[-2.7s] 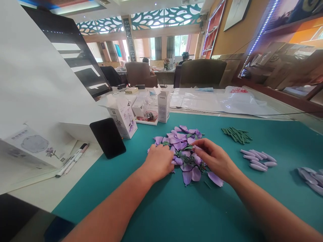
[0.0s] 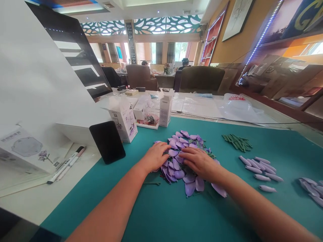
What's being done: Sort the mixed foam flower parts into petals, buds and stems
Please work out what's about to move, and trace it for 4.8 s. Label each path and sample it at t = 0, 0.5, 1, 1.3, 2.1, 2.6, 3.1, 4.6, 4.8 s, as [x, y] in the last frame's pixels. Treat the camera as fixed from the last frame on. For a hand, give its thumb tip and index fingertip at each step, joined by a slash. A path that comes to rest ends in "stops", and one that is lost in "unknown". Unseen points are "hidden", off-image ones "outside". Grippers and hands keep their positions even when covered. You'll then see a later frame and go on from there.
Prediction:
large purple foam petal: [220, 190] [220, 190] [207, 175] [201, 167] [209, 171] stops
left hand: [169, 155]/[172, 149] [184, 169]/[182, 150] [164, 143]/[160, 138] [170, 146]/[167, 139] [157, 184]/[158, 188] [174, 177]/[174, 178] [184, 143]/[183, 145] [193, 149]/[186, 152] [192, 150]/[186, 152]
right hand: [185, 161]/[178, 158] [199, 156]/[190, 153] [203, 198]/[198, 161] [193, 174]/[191, 151] [192, 184]/[190, 188] [201, 147]/[195, 149] [198, 159]/[201, 159] [215, 163]/[211, 159] [253, 171]/[247, 166]

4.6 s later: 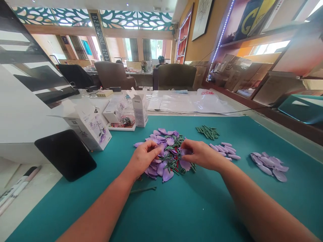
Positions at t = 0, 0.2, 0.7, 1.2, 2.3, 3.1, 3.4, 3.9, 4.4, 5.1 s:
purple foam petal: hidden [218, 155] [236, 164] [253, 173] stops
left hand: [164, 148]/[159, 151] [163, 149]/[159, 152] [165, 149]/[160, 152] [164, 149]/[160, 152] [160, 147]/[156, 149] [149, 143]/[150, 140] [148, 149]/[151, 148] [147, 153]/[152, 153] [149, 154]/[153, 157] [152, 153]/[154, 158]
right hand: [186, 157]/[183, 153] [216, 157]/[213, 153] [244, 177]/[243, 164] [213, 154]/[217, 144] [242, 168]/[238, 164] [174, 151]/[174, 152] [169, 151]/[167, 151] [159, 157]/[159, 155] [165, 153]/[164, 154] [159, 158]/[161, 161]

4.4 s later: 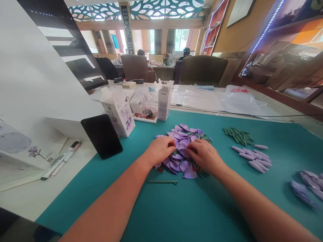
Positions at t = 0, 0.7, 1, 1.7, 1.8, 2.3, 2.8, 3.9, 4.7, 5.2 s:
bunch of small purple petals: hidden hidden hidden hidden hidden hidden [174, 143] [174, 145] [173, 140] [170, 138]
left hand: [173, 147]/[176, 151] [176, 147]/[177, 152] [178, 149]/[177, 152] [172, 143]/[177, 144] [175, 142]/[179, 144] [178, 139]/[173, 140] [177, 137]/[178, 138] [178, 137]/[179, 139] [176, 138]/[176, 137] [169, 137]/[175, 132]
right hand: [189, 149]/[187, 150] [181, 153]/[182, 156] [184, 149]/[183, 152] [187, 159]/[190, 160] [187, 153]/[191, 155] [187, 164]/[188, 164] [186, 156]/[188, 161] [186, 162]/[185, 165] [184, 155]/[183, 158] [181, 168]/[181, 173]

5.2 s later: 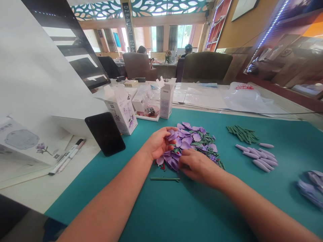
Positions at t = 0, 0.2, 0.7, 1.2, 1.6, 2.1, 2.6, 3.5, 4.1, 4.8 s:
bunch of small purple petals: [172, 136] [172, 138] [178, 146] [176, 144] [176, 143] [176, 143] [178, 147] [167, 135] stops
left hand: [171, 135]/[177, 130] [173, 129]/[179, 133] [185, 136]/[187, 139] [182, 135]/[182, 136] [183, 135]/[183, 136] [182, 135]/[183, 136] [182, 132]/[187, 142] [168, 127]/[170, 125] [165, 127]/[166, 125] [161, 121]/[170, 128]
right hand: [184, 166]/[183, 170] [189, 155]/[189, 159] [193, 150]/[192, 153] [202, 159]/[198, 160] [199, 161]/[196, 163] [200, 159]/[196, 161] [195, 148]/[194, 144] [207, 137]/[203, 138] [181, 135]/[181, 136] [175, 126]/[174, 128]

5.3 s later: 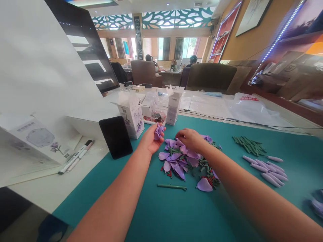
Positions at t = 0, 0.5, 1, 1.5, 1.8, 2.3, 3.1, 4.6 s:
bunch of small purple petals: [159, 132] [158, 132] [159, 133] [166, 139] [172, 144] [165, 136] [161, 133] [169, 137]
left hand: [158, 124]/[161, 125] [155, 124]/[159, 124] [157, 125]/[160, 125] [165, 128]/[170, 131] [168, 126]/[178, 137] [164, 128]/[168, 128] [160, 126]/[163, 125] [170, 131]/[175, 130]
right hand: [180, 137]/[176, 139] [167, 149]/[167, 148] [178, 139]/[180, 144] [187, 135]/[190, 141] [176, 134]/[176, 137] [178, 156]/[173, 158] [167, 172]/[166, 172] outside

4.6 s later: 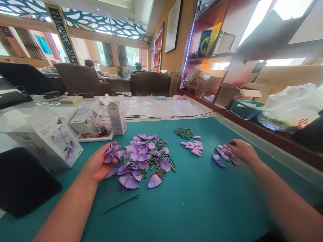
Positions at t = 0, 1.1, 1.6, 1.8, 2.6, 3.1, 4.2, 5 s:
left hand: [112, 146]/[116, 144] [103, 146]/[108, 144] [108, 145]/[114, 147] [102, 141]/[114, 148] [106, 145]/[110, 144] [107, 145]/[111, 144] [108, 145]/[112, 144] [114, 146]/[118, 145]
right hand: [228, 144]/[228, 147] [137, 147]/[132, 144] [118, 143]/[122, 146] [111, 148]/[111, 149] [149, 135]/[147, 136] [145, 136]/[141, 137] [154, 147]/[152, 147] [158, 143]/[158, 145]

